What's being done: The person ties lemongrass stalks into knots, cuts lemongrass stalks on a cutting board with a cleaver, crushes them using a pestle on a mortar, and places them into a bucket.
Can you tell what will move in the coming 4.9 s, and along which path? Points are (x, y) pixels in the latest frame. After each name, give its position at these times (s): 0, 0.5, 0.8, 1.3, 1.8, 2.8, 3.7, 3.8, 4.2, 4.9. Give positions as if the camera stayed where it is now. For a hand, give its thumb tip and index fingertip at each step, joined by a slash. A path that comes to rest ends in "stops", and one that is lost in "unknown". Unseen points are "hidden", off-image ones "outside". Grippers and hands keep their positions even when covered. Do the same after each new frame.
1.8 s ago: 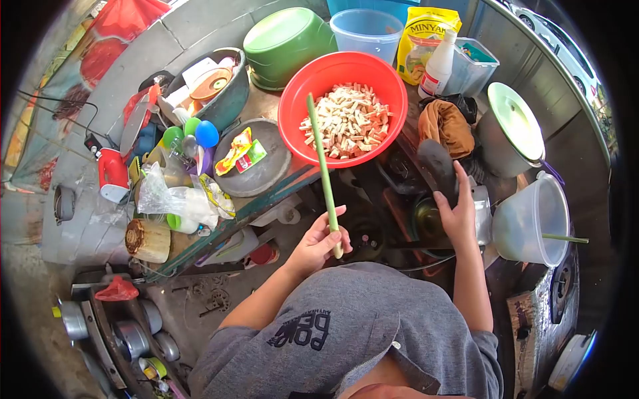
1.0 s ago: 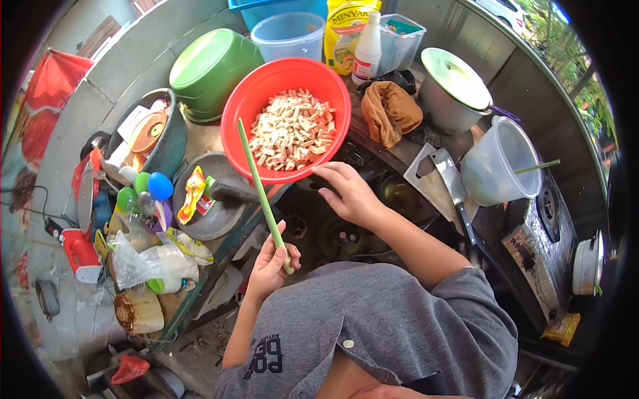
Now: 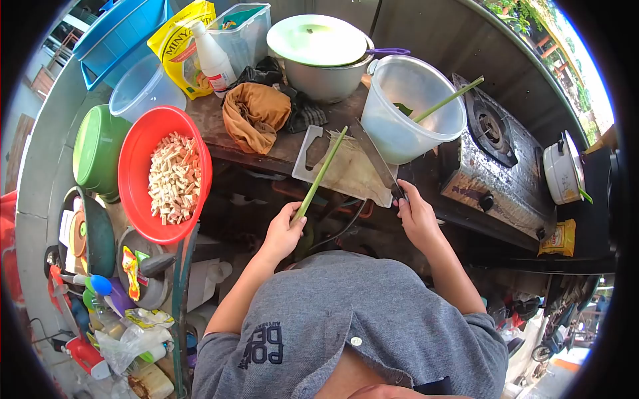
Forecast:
cleaver with black handle: (377, 162) (347, 159) (344, 159) (333, 155) (337, 158) (323, 163) (385, 191) (381, 186) (396, 176) (396, 176)
lemongrass stalk: (319, 176) (330, 178) (331, 177) (332, 171) (331, 186) (330, 165) (331, 147) (332, 148) (328, 142) (319, 149)
left hand: (304, 219)/(302, 206) (318, 220)/(315, 205) (320, 216)/(317, 206) (320, 209)/(320, 208) (316, 222)/(326, 228) (324, 186)/(329, 196) (336, 159)/(323, 153) (334, 159)/(324, 148) (341, 149)/(333, 146) (326, 151)/(328, 149)
right hand: (400, 200)/(402, 182) (369, 195)/(375, 180) (366, 197)/(374, 186) (354, 190)/(364, 188) (356, 189)/(365, 185) (347, 197)/(356, 192) (415, 218)/(415, 199) (413, 212)/(412, 193) (372, 180)/(376, 164) (331, 161)/(328, 171)

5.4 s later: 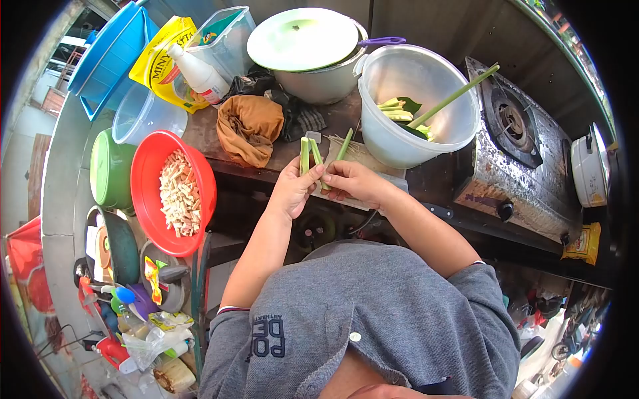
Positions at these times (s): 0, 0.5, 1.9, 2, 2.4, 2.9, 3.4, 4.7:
dark stone pestle: (174, 273) (174, 273) (174, 273) (174, 273) (174, 273) (174, 273) (174, 273) (162, 281)
lemongrass stalk: (312, 160) (317, 160) (313, 176) (309, 177) (308, 178) (283, 197) (228, 240) (169, 313)
left hand: (321, 166)/(318, 158) (320, 165)/(325, 155) (323, 177)/(325, 169) (315, 174)/(318, 166) (313, 174)/(315, 167) (281, 190)/(284, 183) (213, 240)/(223, 219) (171, 319)/(167, 318)
right hand: (322, 176)/(323, 183) (331, 173)/(331, 181) (336, 164)/(335, 162) (347, 160)/(344, 152) (352, 165)/(343, 154) (311, 168)/(310, 157) (235, 257)/(239, 235) (168, 298)/(160, 293)

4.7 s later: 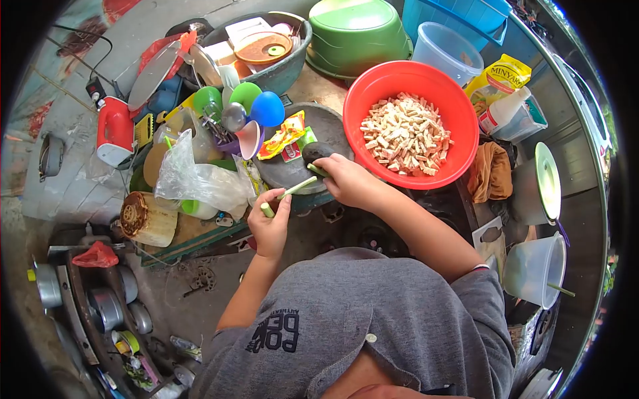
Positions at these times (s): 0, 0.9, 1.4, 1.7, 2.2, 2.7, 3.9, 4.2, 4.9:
dark stone pestle: (318, 155) (332, 146) (313, 150) (317, 156) (327, 133) (329, 153) (463, 253) (447, 230) (388, 194)
lemongrass stalk: (295, 189) (305, 170) (300, 171) (298, 173) (314, 157) (302, 170) (470, 116) (323, 137) (309, 163)
left hand: (287, 196)/(282, 190) (296, 178)/(296, 172) (292, 176)/(288, 176) (293, 178)/(291, 177) (300, 171)/(303, 166) (287, 179)/(290, 172) (489, 129)/(488, 122) (325, 138)/(326, 135) (306, 171)/(301, 163)
right hand: (324, 180)/(316, 165) (341, 161)/(340, 128) (322, 164)/(311, 130) (326, 166)/(316, 137) (331, 149)/(330, 113) (335, 167)/(333, 135) (469, 274)/(482, 251) (453, 255)/(465, 226) (391, 219)/(407, 180)

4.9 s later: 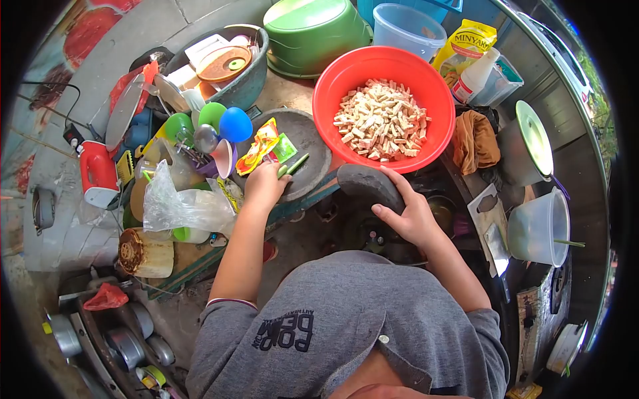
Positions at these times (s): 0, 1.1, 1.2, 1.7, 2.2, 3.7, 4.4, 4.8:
dark stone pestle: (370, 185) (286, 144) (291, 159) (311, 134) (281, 137) (287, 167) (283, 149) (292, 154)
lemongrass stalk: (288, 169) (255, 178) (256, 179) (298, 169) (290, 171) (276, 178) (284, 169) (286, 171)
left hand: (286, 177)/(280, 171) (239, 165)/(253, 165) (241, 170)/(254, 171) (289, 182)/(284, 178) (281, 182)/(278, 182) stops
right hand: (376, 209)/(386, 167) (298, 164)/(291, 132) (304, 172)/(295, 141) (316, 149)/(319, 117) (296, 157)/(292, 117) (300, 181)/(289, 151) (297, 164)/(289, 132) (305, 172)/(298, 140)

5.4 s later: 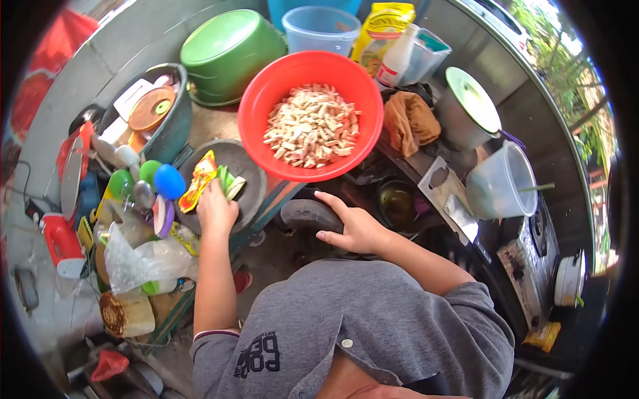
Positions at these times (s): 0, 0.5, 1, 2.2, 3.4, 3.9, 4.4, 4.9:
dark stone pestle: (310, 214) (460, 177) (478, 177) hidden (517, 186) (490, 182) (457, 149) (460, 153)
lemongrass stalk: (230, 186) (225, 180) (369, 137) (494, 181) (501, 182) hidden hidden hidden
lemongrass stalk: (535, 189) (535, 189) (535, 189) (535, 189) (521, 127) (433, 191) (421, 184) (431, 190)
left hand: (227, 199)/(217, 181) (226, 195)/(220, 186) (390, 158)/(388, 140) (498, 173)/(494, 173) (521, 144)/(513, 149) (426, 225)/(425, 215) (412, 212)/(415, 201) (415, 216)/(416, 206)
right hand: (322, 237)/(320, 195) (450, 192)/(466, 172) (457, 192)/(469, 174) (487, 227)/(488, 216) (492, 239)/(495, 228) (476, 213)/(484, 197) (454, 169)/(466, 146) (472, 187)/(475, 169)

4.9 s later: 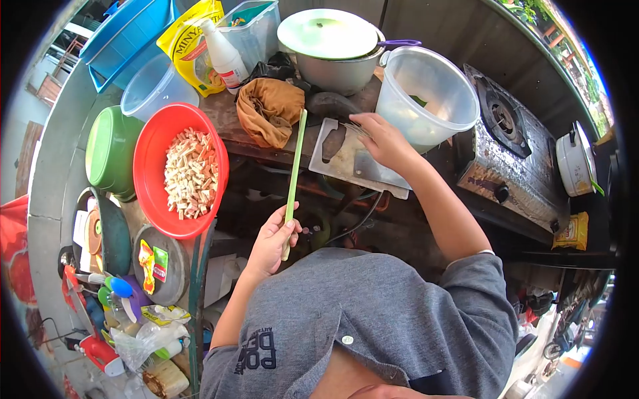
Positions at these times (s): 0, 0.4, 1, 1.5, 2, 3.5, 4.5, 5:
cleaver with black handle: (382, 173) (389, 171) (389, 163) (352, 159) (351, 157) (355, 145) (333, 155) (329, 146)
lemongrass stalk: (295, 184) (327, 179) (338, 180) (341, 180) (343, 178) (335, 185) (345, 162) (349, 190)
left hand: (292, 220)/(296, 204) (317, 201)/(324, 200) (334, 197)/(335, 196) (339, 198)/(339, 195) (342, 197)/(340, 195) (332, 181)/(342, 187) (342, 175)/(345, 190) (347, 191)/(353, 206)
right hand: (362, 140)/(353, 117) (423, 198)/(420, 179) (414, 200)/(410, 188) (375, 194)/(380, 183) (372, 190)/(380, 185) (377, 181)/(385, 174) (356, 187)/(366, 183) (353, 181)/(362, 177)

